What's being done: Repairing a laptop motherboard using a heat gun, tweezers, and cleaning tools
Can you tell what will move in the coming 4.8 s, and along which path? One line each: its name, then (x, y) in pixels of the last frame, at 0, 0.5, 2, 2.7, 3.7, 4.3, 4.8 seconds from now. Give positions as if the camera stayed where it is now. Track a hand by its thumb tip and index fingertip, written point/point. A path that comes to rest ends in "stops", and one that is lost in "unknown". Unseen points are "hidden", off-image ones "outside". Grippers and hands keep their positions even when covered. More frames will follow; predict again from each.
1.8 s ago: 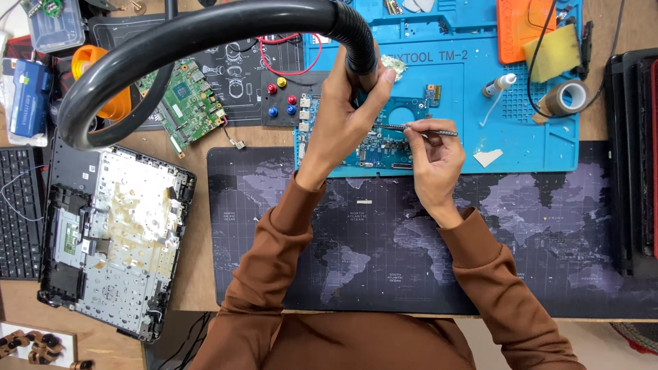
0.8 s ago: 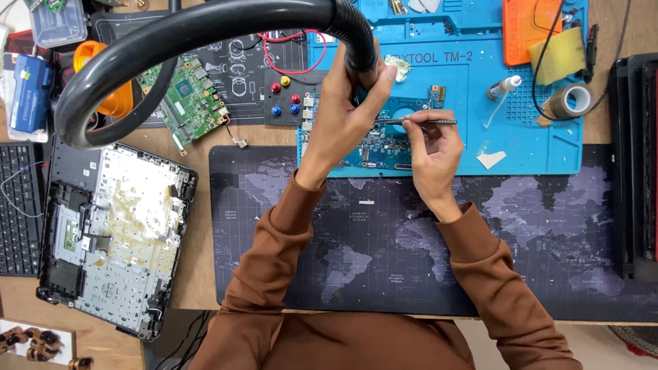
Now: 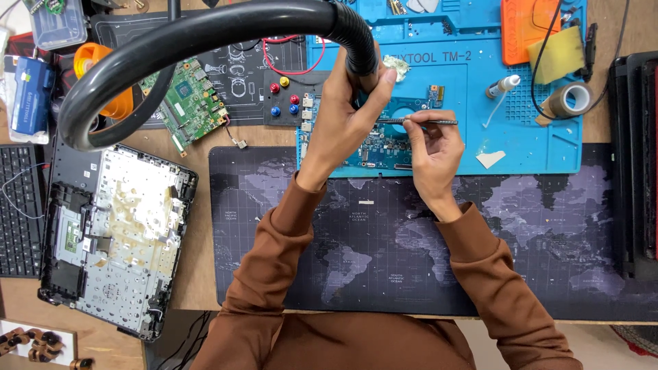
black hot air gun with hose: (362, 68) (360, 69) (363, 70) (364, 75) (357, 80) stops
left hand: (393, 73)/(384, 71) (393, 74)/(383, 72) (394, 75)/(386, 74) (396, 82)/(388, 81) (388, 83)/(378, 83) stops

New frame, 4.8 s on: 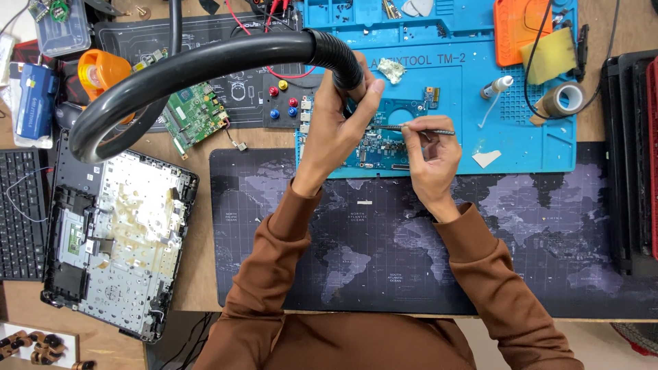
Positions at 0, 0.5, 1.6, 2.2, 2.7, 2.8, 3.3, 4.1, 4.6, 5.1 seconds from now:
black hot air gun with hose: (351, 81) (349, 80) (347, 78) (354, 77) (352, 76) (352, 77) (348, 77) (341, 72) (293, 29) outside
metal tweezers: (413, 129) (412, 130) (421, 123) (413, 125) (411, 126) (413, 126) (413, 126) (434, 122) (436, 44) (409, 12)
left hand: (381, 82)/(371, 85) (380, 83)/(371, 78) (378, 81)/(369, 78) (384, 81)/(375, 80) (382, 81)/(373, 81) (382, 80)/(372, 82) (380, 81)/(370, 84) (374, 76)/(366, 63) (316, 13)/(302, 13) outside
right hand: (407, 127)/(412, 128) (405, 127)/(411, 129) (414, 123)/(423, 118) (406, 127)/(413, 122) (404, 127)/(411, 125) (406, 127)/(411, 125) (406, 126)/(411, 125) (423, 124)/(430, 117) (425, 44)/(429, 38) (404, 12)/(405, 5)

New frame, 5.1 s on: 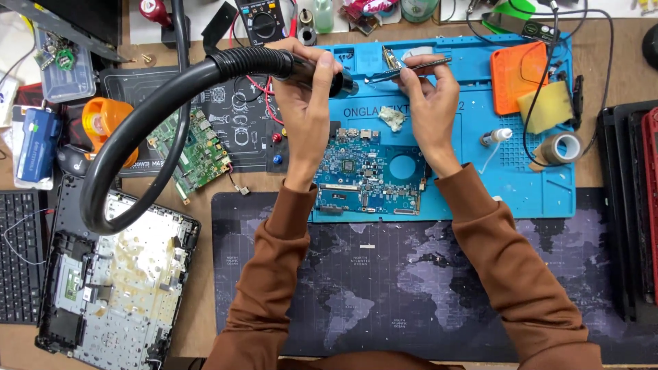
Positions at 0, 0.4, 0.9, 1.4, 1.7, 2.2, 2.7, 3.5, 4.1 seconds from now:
black hot air gun with hose: (300, 70) (300, 74) (309, 113) (328, 132) (330, 133) (331, 133) (332, 133) (345, 133) (344, 133)
metal tweezers: (410, 69) (409, 72) (431, 149) (421, 168) (421, 168) (419, 164) (418, 165) (422, 171) (418, 171)
left hand: (328, 57)/(315, 58) (327, 61)/(312, 59) (340, 106)/(324, 99) (364, 135)/(352, 126) (366, 134)/(354, 127) (366, 133)/(357, 127) (366, 133)/(357, 128) (374, 138)/(369, 129) (374, 139)/(369, 128)
right hand: (406, 69)/(407, 62) (405, 71)/(405, 66) (423, 149)/(423, 145) (413, 168)/(414, 165) (413, 168)/(414, 162) (411, 165)/(411, 158) (409, 164)/(410, 159) (415, 169)/(417, 168) (411, 170)/(413, 168)

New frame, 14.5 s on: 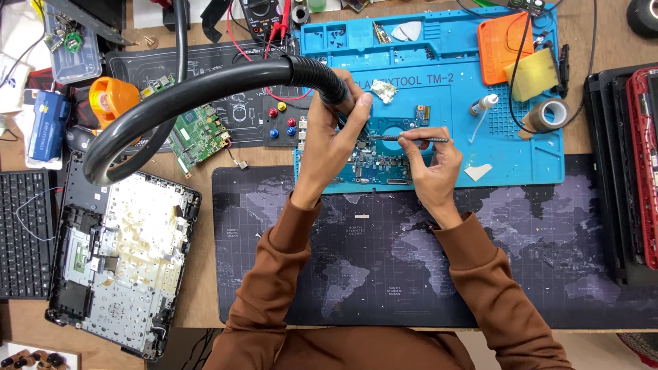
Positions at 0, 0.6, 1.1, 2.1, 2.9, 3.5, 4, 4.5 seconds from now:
black hot air gun with hose: (337, 94) (335, 94) (336, 94) (349, 98) stops
left hand: (367, 98)/(359, 94) (365, 98)/(357, 97) (366, 99)/(358, 96) (373, 101)/(370, 96) stops

